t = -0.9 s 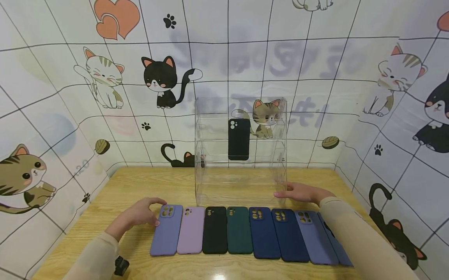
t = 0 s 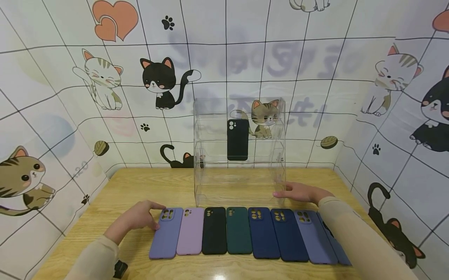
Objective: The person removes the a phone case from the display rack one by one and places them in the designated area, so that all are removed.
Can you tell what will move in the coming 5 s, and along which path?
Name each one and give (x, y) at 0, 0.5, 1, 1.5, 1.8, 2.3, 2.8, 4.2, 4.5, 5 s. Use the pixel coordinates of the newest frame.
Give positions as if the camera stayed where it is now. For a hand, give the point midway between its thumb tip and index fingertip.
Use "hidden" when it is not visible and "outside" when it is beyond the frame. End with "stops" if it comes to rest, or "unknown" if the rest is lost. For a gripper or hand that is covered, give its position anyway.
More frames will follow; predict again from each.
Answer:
black phone case: (238, 139) (238, 139) (238, 139) (238, 139) (238, 139) (238, 139) (238, 140) (239, 135) (238, 131) (227, 128)
left hand: (165, 218) (170, 199) (196, 168) (220, 146) (229, 132) (232, 129) (234, 130) (231, 128) (230, 124) (219, 122)

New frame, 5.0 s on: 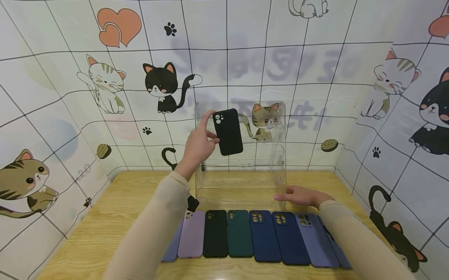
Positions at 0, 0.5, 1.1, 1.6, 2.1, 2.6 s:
black phone case: (228, 131) (207, 144) (171, 166) (149, 193) (141, 220) (141, 233)
left hand: (220, 125) (198, 136) (161, 158) (141, 183) (138, 209) (139, 221)

